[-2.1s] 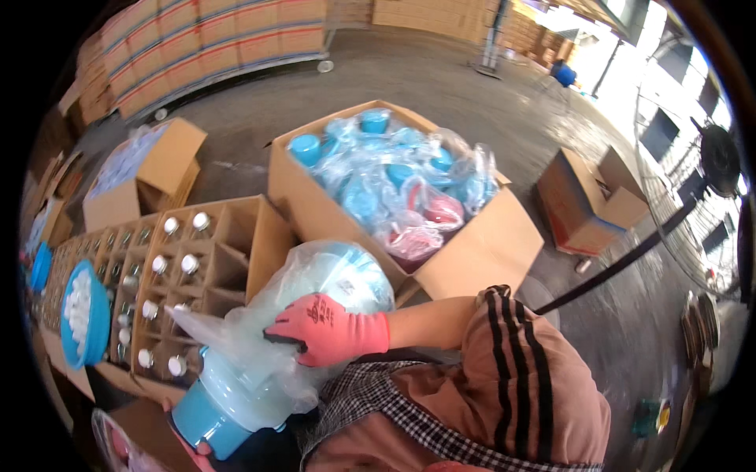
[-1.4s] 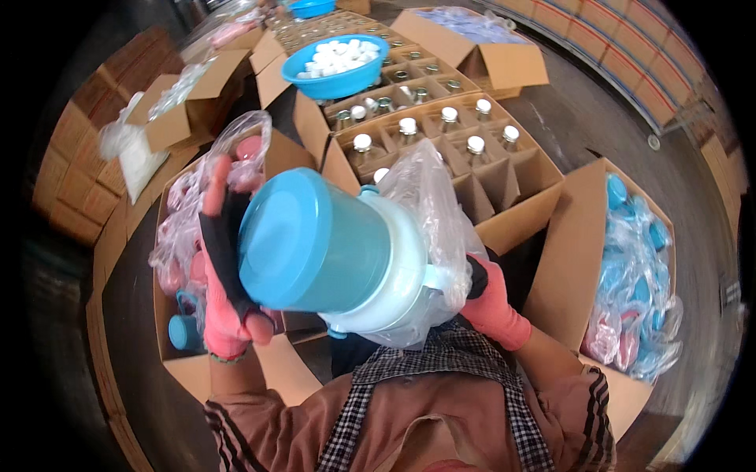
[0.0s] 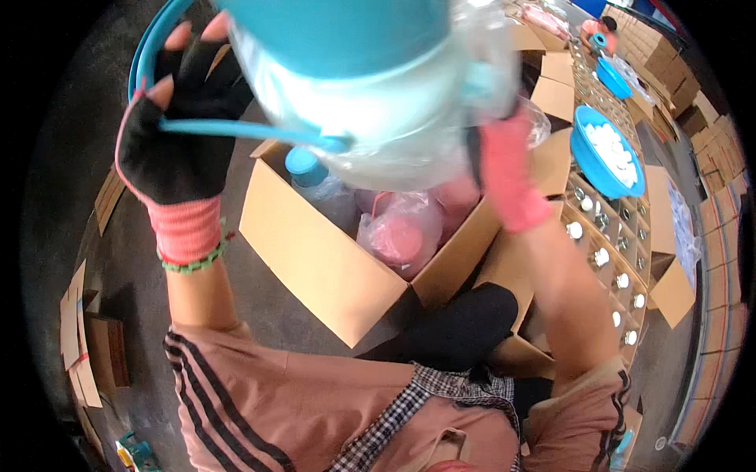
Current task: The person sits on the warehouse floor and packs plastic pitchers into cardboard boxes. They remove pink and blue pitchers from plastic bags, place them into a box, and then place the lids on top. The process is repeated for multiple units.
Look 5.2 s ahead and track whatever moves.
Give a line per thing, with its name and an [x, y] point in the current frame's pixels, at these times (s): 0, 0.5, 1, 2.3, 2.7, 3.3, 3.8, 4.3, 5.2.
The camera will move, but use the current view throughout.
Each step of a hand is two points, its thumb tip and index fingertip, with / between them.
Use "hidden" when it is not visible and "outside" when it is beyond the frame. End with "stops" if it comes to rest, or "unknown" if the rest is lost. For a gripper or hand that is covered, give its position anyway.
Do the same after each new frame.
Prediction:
pale blue pitcher in a clear bag: [372, 100] [344, 172] [328, 161] [386, 172] [376, 203] [368, 218] [359, 214] [386, 229] [386, 229]
blue cup-shaped pitcher lid: [337, 26] [300, 136] [253, 127] [346, 68] [348, 145] [354, 198] [335, 194] [369, 212] [369, 212]
pink pitcher: [402, 234] [402, 234] [400, 248] [569, 197] [626, 288] [606, 330] [604, 340] [609, 369] [521, 343]
round dark pink pitcher base cover: hidden hidden hidden [452, 195] [557, 294] [534, 308] [534, 312] hidden hidden
clear plastic bag: [399, 227] [399, 227] [398, 243] [613, 197] [650, 272] [632, 332] [631, 339] [638, 360] [477, 378]
left hand: [161, 96]/[203, 30] [262, 190]/[246, 168] [207, 175]/[200, 159] [270, 103]/[268, 87] [323, 151]/[318, 141] [339, 177]/[319, 173] [317, 161]/[317, 168] [460, 198]/[450, 141] [519, 278]/[533, 266]
right hand: [471, 107]/[496, 78] [396, 164]/[410, 135] [404, 212]/[409, 210] [691, 262]/[710, 240] [704, 330]/[712, 309] [677, 398]/[685, 380] [671, 410]/[682, 393] [688, 416]/[692, 387] [515, 387]/[523, 377]

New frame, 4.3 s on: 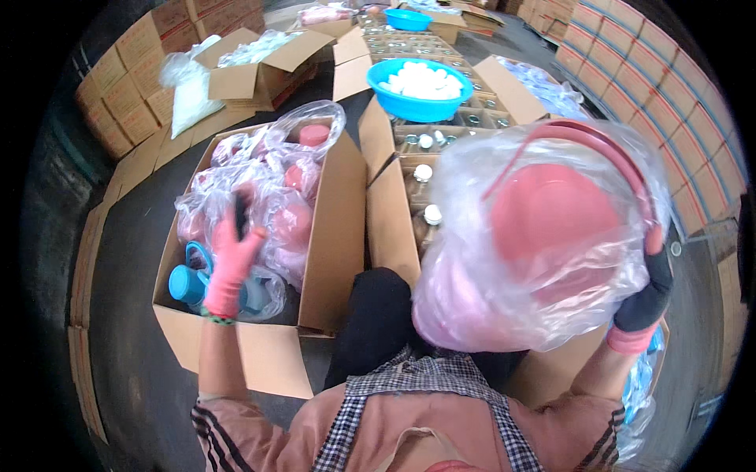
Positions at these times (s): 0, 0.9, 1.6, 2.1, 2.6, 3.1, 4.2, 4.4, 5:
pink pitcher: [520, 265] [438, 300] [488, 318] [492, 340] [506, 325] [508, 338] [437, 302] [435, 305] [443, 306]
clear plastic bag: [537, 236] [424, 356] [418, 343] [423, 348] [409, 314] [421, 306] [405, 359] stops
left hand: [268, 240]/[238, 202] [379, 255]/[388, 235] [463, 274]/[469, 260] [461, 305]/[462, 292] [458, 305]/[456, 287] [444, 350]/[450, 305] [417, 299]/[411, 275] [423, 237]/[413, 210] [455, 262]/[454, 214]
right hand: [653, 237]/[631, 207] [470, 335]/[473, 321] [573, 349]/[598, 274] [582, 334]/[591, 306] [462, 386]/[459, 360] [471, 352]/[472, 323] [438, 352]/[441, 333] [495, 253]/[501, 240] [511, 229]/[500, 218]

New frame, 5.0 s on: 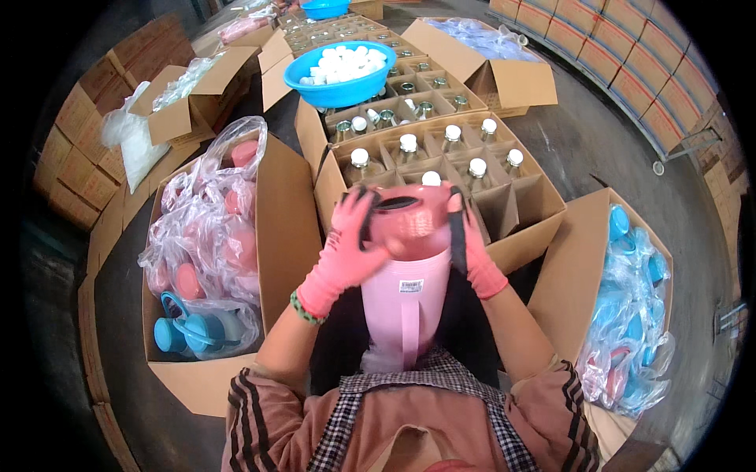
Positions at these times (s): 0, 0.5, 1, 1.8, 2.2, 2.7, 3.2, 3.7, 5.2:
pink pitcher: [405, 295] [409, 287] [409, 287] [409, 287] [409, 287] [409, 287] [409, 287] [407, 304] [401, 313]
round dark pink pitcher base cover: [404, 214] [336, 194] [332, 176] [253, 214] [300, 210] [295, 241] [396, 176] [415, 234] [408, 243]
silver glass vacuum liner: [381, 204] [381, 204] [374, 212] [345, 124] [414, 177] [406, 237] [409, 250] hidden hidden
left hand: [397, 249]/[381, 197] [319, 204]/[321, 192] [317, 199]/[319, 192] [283, 175]/[304, 158] [282, 189]/[312, 175] [321, 210]/[351, 207] [356, 203]/[336, 135] [380, 275]/[372, 212] [381, 303]/[381, 249]
right hand: [458, 194]/[448, 184] [418, 179]/[424, 175] [381, 224]/[371, 200] [463, 190]/[469, 154] [458, 175]/[451, 172] [430, 253]/[427, 219] [473, 126]/[425, 137] [456, 223]/[441, 198] [437, 295]/[439, 249]

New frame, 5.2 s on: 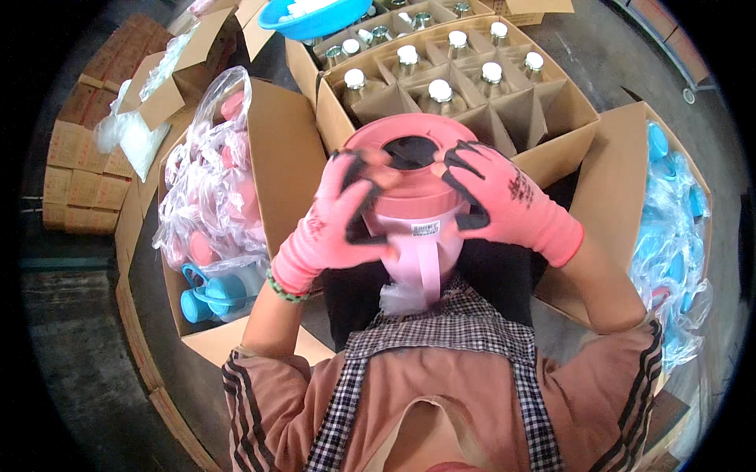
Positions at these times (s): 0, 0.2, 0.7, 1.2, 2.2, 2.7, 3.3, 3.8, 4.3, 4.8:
pink pitcher: [419, 242] [424, 239] [422, 245] [413, 240] [361, 235] [370, 246] [392, 236] [420, 249] [425, 242] [430, 245]
round dark pink pitcher base cover: [411, 159] [418, 159] [416, 173] [431, 169] [475, 193] [463, 192] [458, 188] [460, 192] [458, 190] [456, 185]
left hand: [387, 235]/[376, 169] [359, 173]/[349, 134] [365, 127]/[381, 131] [350, 142]/[371, 158] [373, 160]/[377, 198] [378, 222]/[377, 229] [392, 209]/[369, 154] [374, 160]/[408, 158] [379, 156]/[404, 159] [412, 312]/[412, 287]
right hand: [455, 220]/[451, 163] [478, 120]/[455, 104] [430, 118]/[435, 143] [412, 105]/[416, 132] [347, 137]/[389, 142] [370, 157]/[335, 158] [467, 95]/[428, 111] [474, 198]/[451, 185] [433, 178]/[437, 182] [439, 299]/[442, 286]

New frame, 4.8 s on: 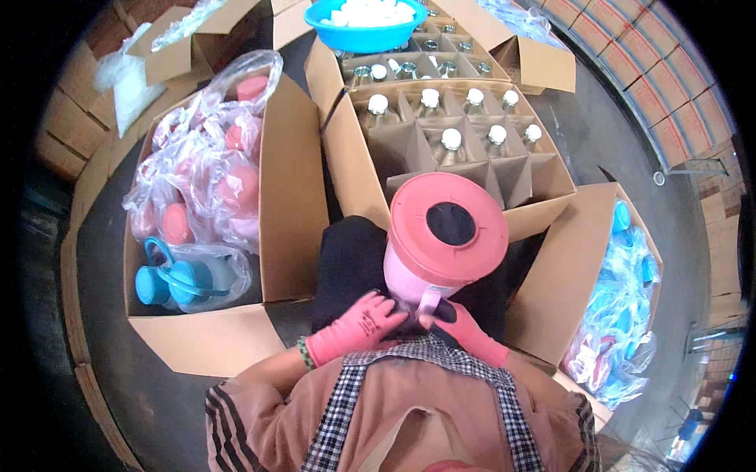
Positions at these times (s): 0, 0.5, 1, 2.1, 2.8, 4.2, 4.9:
pink pitcher: [423, 274] [448, 244] [475, 231] [475, 231] [466, 233] [578, 272] [568, 285]
round dark pink pitcher base cover: [449, 225] [477, 176] [456, 172] [456, 172] [439, 153] hidden hidden
clear plastic bag: [404, 319] [150, 197] [343, 167] [416, 155] [427, 183] [536, 225] [539, 261]
left hand: [395, 333]/[400, 310] [61, 222]/[56, 209] [407, 336]/[426, 332] [371, 164]/[387, 156] [296, 199]/[303, 187] [412, 320]/[436, 276] [502, 212]/[507, 176]
right hand: [426, 323]/[425, 312] [452, 297]/[451, 287] [460, 262]/[440, 217] [478, 268]/[477, 246] [424, 294]/[424, 272] [516, 292]/[506, 274] [541, 407]/[519, 378]

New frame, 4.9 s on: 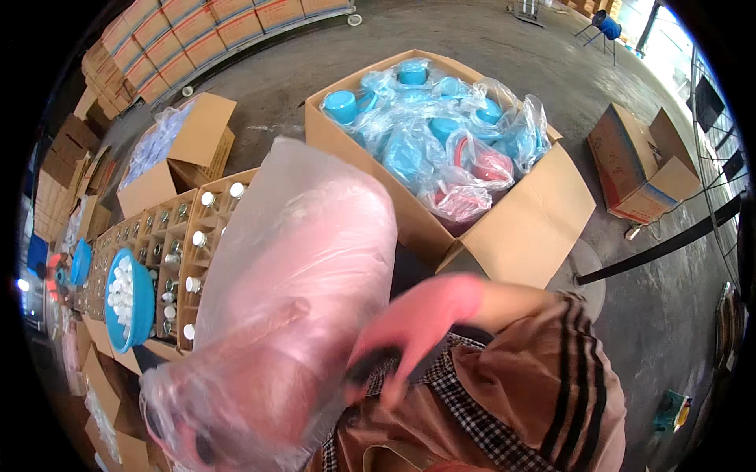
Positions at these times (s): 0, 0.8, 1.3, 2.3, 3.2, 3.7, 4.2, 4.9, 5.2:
pink pitcher: [295, 301] [317, 312] [326, 315] [311, 346] [282, 396] [249, 392] [242, 326] [527, 68] [510, 95]
clear plastic bag: [283, 307] [309, 326] [318, 331] [315, 364] [281, 412] [240, 406] [209, 314] [522, 59] [514, 93]
blue pitcher wrapped in a clear bag: [523, 139] [523, 139] [523, 139] [481, 55] [320, 168] [351, 243] stops
left hand: [221, 360]/[204, 338] [252, 383]/[252, 368] [271, 367]/[262, 353] [281, 368]/[277, 371] [215, 429]/[200, 421] [174, 391]/[153, 375] [104, 377]/[76, 333] [173, 344]/[165, 327] [174, 328]/[170, 313]
right hand: [392, 388]/[368, 381] [485, 97]/[486, 100] [473, 120]/[486, 106] [509, 31]/[519, 19] [347, 106]/[360, 92] [341, 237]/[338, 197] [191, 245]/[202, 213] [549, 41]/[560, 45] [543, 55]/[550, 57]

